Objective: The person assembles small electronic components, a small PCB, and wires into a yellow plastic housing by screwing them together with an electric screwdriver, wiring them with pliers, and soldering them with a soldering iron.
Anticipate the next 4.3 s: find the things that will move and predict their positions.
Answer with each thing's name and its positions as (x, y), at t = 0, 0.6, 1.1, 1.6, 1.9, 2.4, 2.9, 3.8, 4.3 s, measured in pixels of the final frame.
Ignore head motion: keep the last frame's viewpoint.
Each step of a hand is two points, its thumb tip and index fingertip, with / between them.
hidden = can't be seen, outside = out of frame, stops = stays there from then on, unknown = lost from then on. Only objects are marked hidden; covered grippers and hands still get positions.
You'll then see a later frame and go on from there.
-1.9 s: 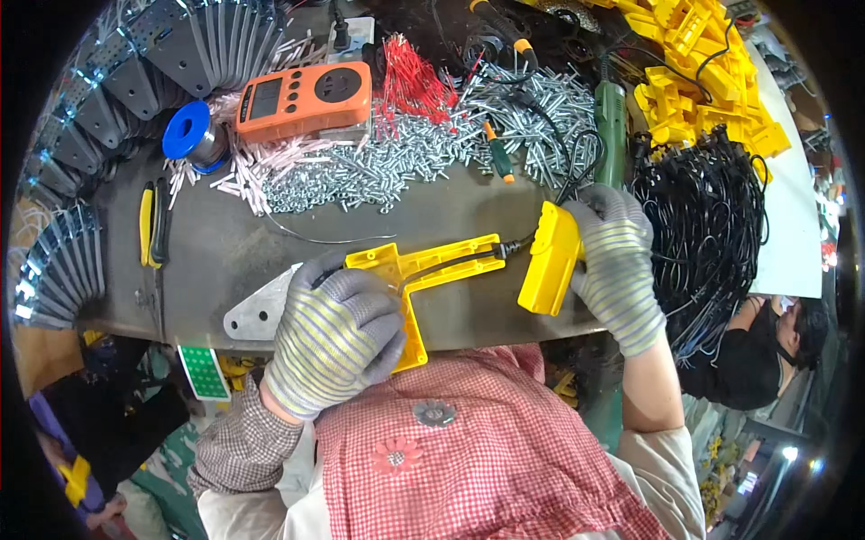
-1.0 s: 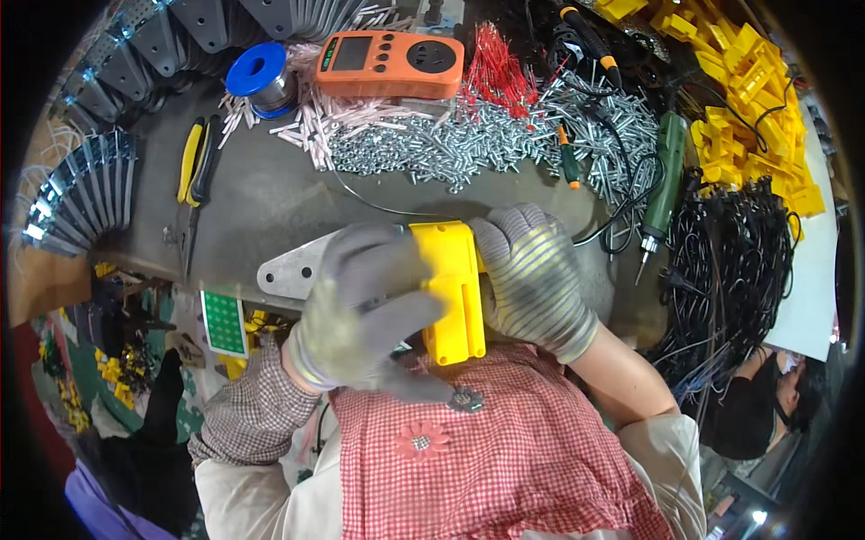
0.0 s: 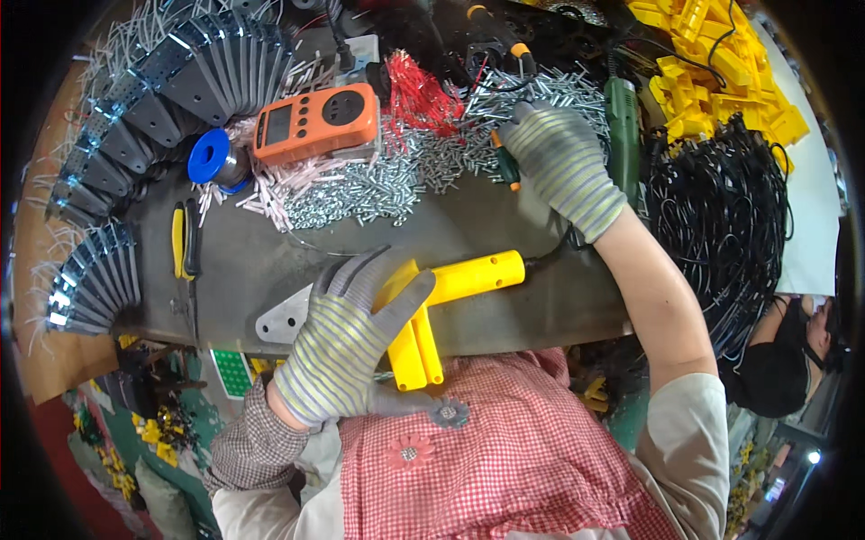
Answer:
yellow housing with metal heating plate: (295, 316) (338, 316) stops
yellow plastic housing cover: (426, 300) (405, 306) stops
long silver bolt: hidden hidden (439, 183) (448, 256) (453, 295) (431, 309) (426, 307) (417, 305) (417, 305)
long silver bolt: hidden hidden hidden hidden (429, 238) hidden hidden (405, 266) (405, 266)
left hand: (430, 400)/(431, 277) (329, 180)/(344, 159) (366, 212)/(377, 191) (367, 209)/(370, 201) (408, 254)/(418, 231) (422, 262)/(423, 249) (353, 225)/(357, 214) (366, 283)/(373, 263) (410, 265)/(406, 247)
right hand: (529, 149)/(520, 141) (511, 165)/(511, 144) (442, 197)/(440, 176) (472, 328)/(465, 314) (464, 319)/(439, 284) (448, 319)/(447, 306) (447, 324)/(444, 310) (456, 179)/(449, 161) (423, 254)/(416, 249)

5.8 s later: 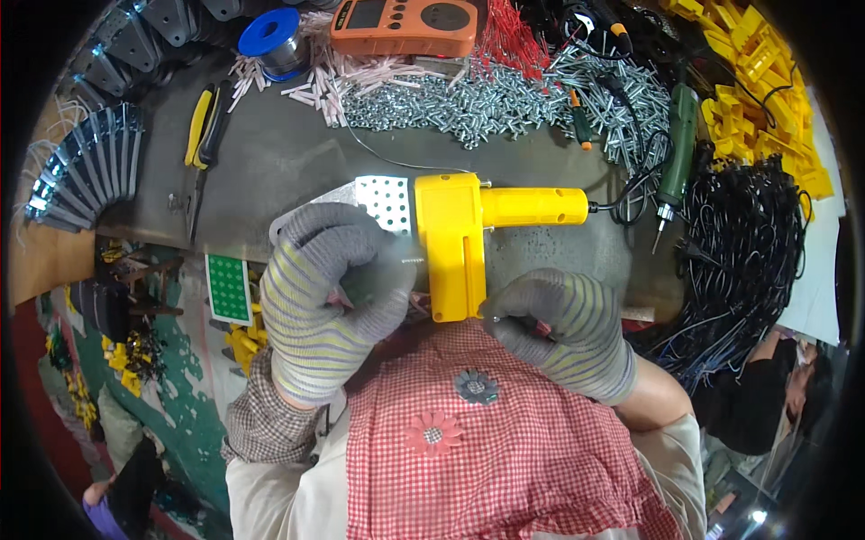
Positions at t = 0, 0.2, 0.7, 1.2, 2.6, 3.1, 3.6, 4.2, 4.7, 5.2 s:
yellow housing with metal heating plate: (388, 207) (388, 207) (358, 195) (393, 188) (396, 201) (392, 204) (390, 204) (426, 166) (430, 166) (435, 163)
yellow plastic housing cover: (462, 227) (462, 227) (453, 288) (452, 308) (470, 314) (467, 311) (465, 314) (521, 258) (528, 258) (480, 155)
green electric screwdriver: (679, 151) (679, 151) (679, 151) (679, 151) (741, 175) (760, 217) (732, 239) (739, 284) (743, 349) (700, 337)
left hand: (395, 276)/(386, 256) (462, 212)/(460, 188) (549, 206)/(562, 181) (528, 238)/(548, 185) (551, 227)/(532, 204) (537, 243)/(526, 211) (540, 231)/(527, 207) (563, 167)/(550, 155) (566, 158)/(556, 149) (580, 175)/(573, 164)
right hand: (492, 334)/(494, 311) (484, 336)/(477, 316) (568, 247)/(563, 219) (552, 241)/(550, 205) (642, 158)/(660, 99) (622, 193)/(672, 127) (671, 236)/(669, 156) (676, 354)/(650, 214) (644, 442)/(650, 253) (579, 423)/(584, 290)

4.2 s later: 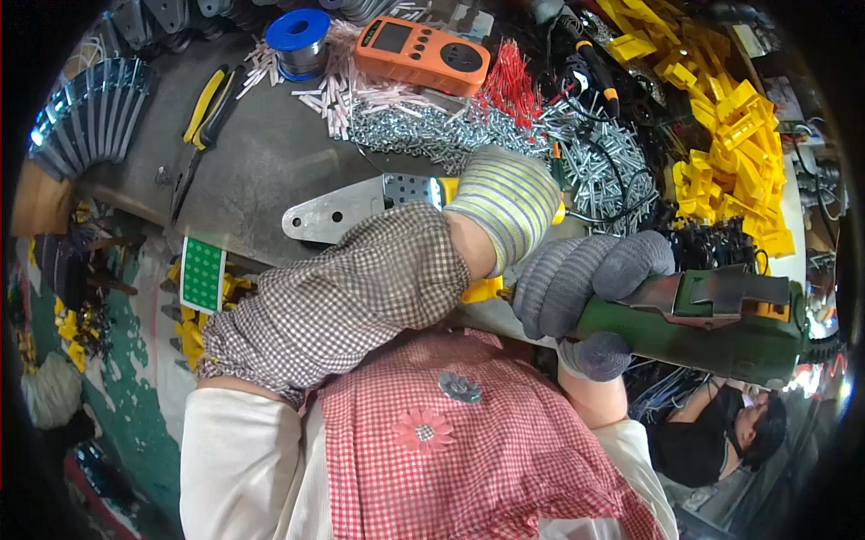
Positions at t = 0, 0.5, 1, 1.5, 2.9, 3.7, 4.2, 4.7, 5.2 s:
yellow housing with metal heating plate: (411, 192) (415, 193) (420, 191) (435, 233) (410, 269) (411, 269) (405, 256) (405, 256) (415, 258)
yellow plastic housing cover: (482, 289) (488, 290) (459, 189) (478, 262) (465, 265) (463, 269) stops
green electric screwdriver: (676, 324) (658, 377) (605, 368) (756, 142) (626, 235) (601, 223) (608, 230) (606, 232) (601, 228)
left hand: (534, 212)/(524, 199) (538, 204)/(530, 195) (548, 221)/(544, 211) (460, 238)/(478, 177) (413, 300)/(444, 219) (410, 303)/(446, 224) (395, 168)/(393, 155) (399, 173)/(408, 158) (400, 253)/(395, 240)
right hand: (619, 372)/(607, 264) (593, 437)/(604, 293) (540, 420)/(550, 316) (717, 456)/(728, 131) (696, 234)/(669, 206) (670, 219)/(643, 198) (670, 234)/(645, 196) (669, 236)/(643, 197) (671, 230)/(652, 207)

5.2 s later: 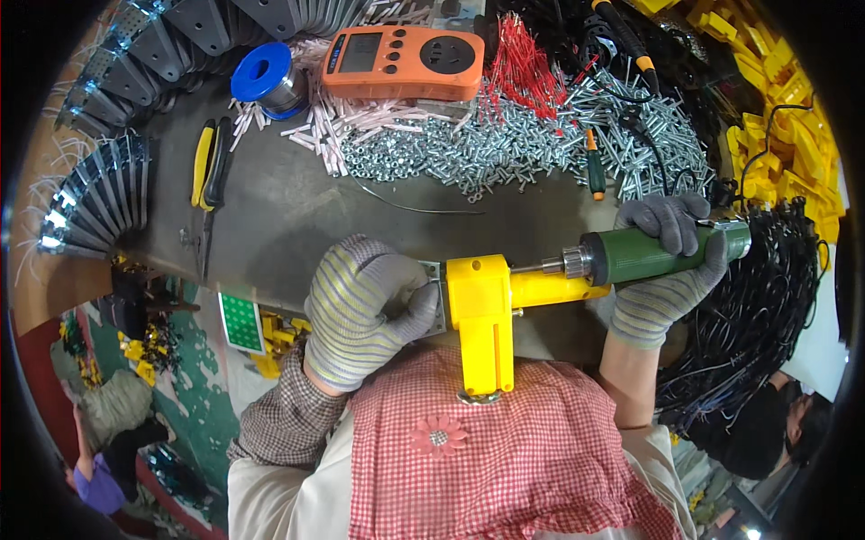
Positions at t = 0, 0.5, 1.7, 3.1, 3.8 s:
green electric screwdriver: (646, 252) (649, 253) (650, 250) (658, 306) (652, 309)
left hand: (422, 291)/(413, 283) (423, 294)/(424, 273) (424, 291)/(431, 273) (418, 285)/(415, 278) (435, 334)/(428, 326)
right hand: (732, 242)/(710, 212) (726, 238)/(712, 212) (737, 234)/(715, 194) (744, 312)/(724, 270) (734, 308)/(723, 282)

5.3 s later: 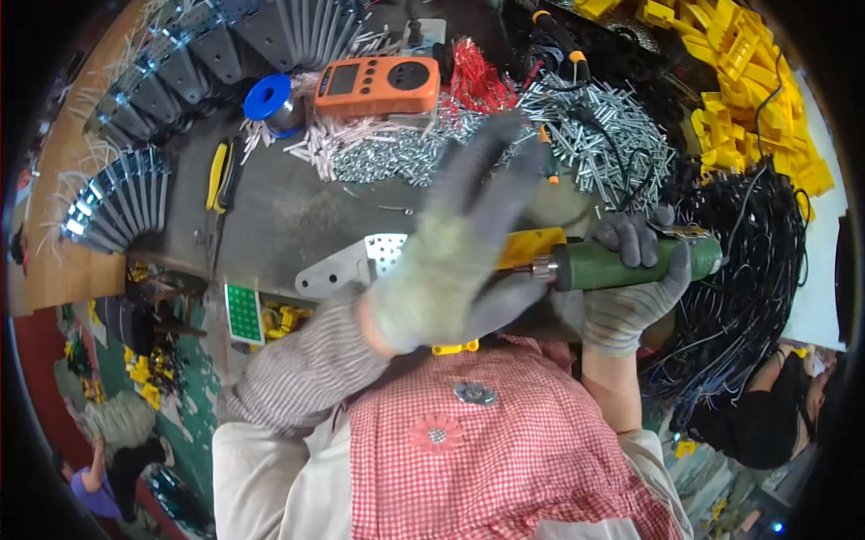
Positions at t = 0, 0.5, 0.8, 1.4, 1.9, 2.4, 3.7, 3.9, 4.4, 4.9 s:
yellow housing with metal heating plate: (387, 255) (408, 269) (402, 265) (397, 264) (397, 264) (397, 264) (400, 256) stops
yellow plastic housing cover: (520, 248) (460, 268) stops
green electric screwdriver: (622, 262) (600, 263) stops
left hand: (522, 284)/(538, 155) (411, 307)/(415, 218) (414, 295)/(413, 216) (411, 213)/(404, 208) (388, 225)/(386, 214) (417, 193)/(420, 176) (404, 299)/(395, 289) (407, 300)/(397, 289) (409, 302)/(403, 283) (409, 300)/(404, 283)
right hand: (691, 248)/(672, 218) (681, 246)/(665, 231) (683, 248)/(660, 219) (687, 256)/(661, 223) (685, 252)/(659, 218) (684, 252)/(658, 218) (681, 250)/(661, 229) stops

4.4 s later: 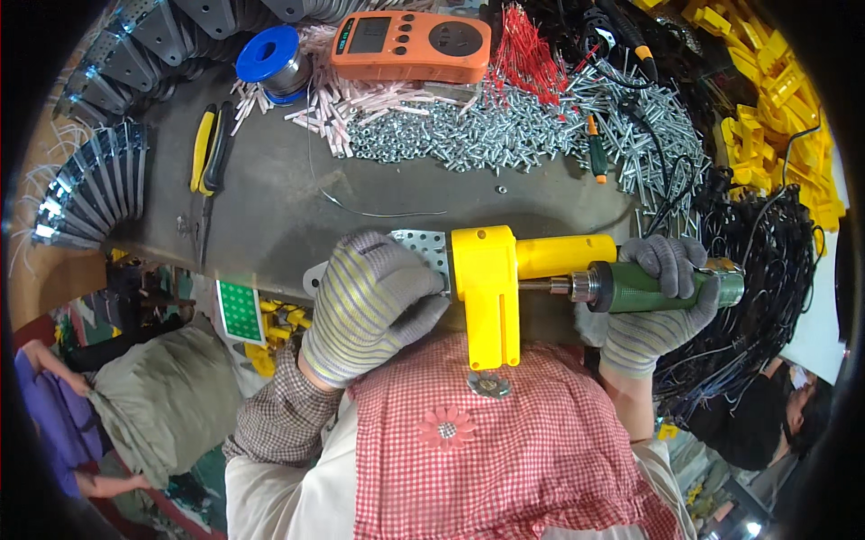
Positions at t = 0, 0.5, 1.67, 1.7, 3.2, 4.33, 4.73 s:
yellow housing with metal heating plate: (431, 256) (431, 255) (362, 284) (361, 282) (320, 203) (320, 203) (327, 208)
yellow plastic housing cover: (492, 273) (493, 273) (425, 276) (425, 274) (378, 170) (378, 170) (368, 171)
green electric screwdriver: (649, 286) (647, 284) (715, 188) (709, 179) hidden (662, 239) (662, 239)
black power cord with plug: (664, 167) (664, 167) (664, 167) (664, 167) (588, 115) (597, 85) (597, 85)
left hand: (435, 308)/(432, 290) (436, 307)/(434, 291) (368, 312)/(369, 231) (364, 313)/(365, 231) (360, 342)/(346, 320) (356, 348)/(339, 337) (358, 235)/(305, 134)
right hand: (724, 280)/(706, 262) (724, 279)/(708, 262) (710, 168)/(733, 145) (698, 166)/(724, 142) (447, 14)/outside (393, 282)/(393, 271) (387, 118)/(400, 111)

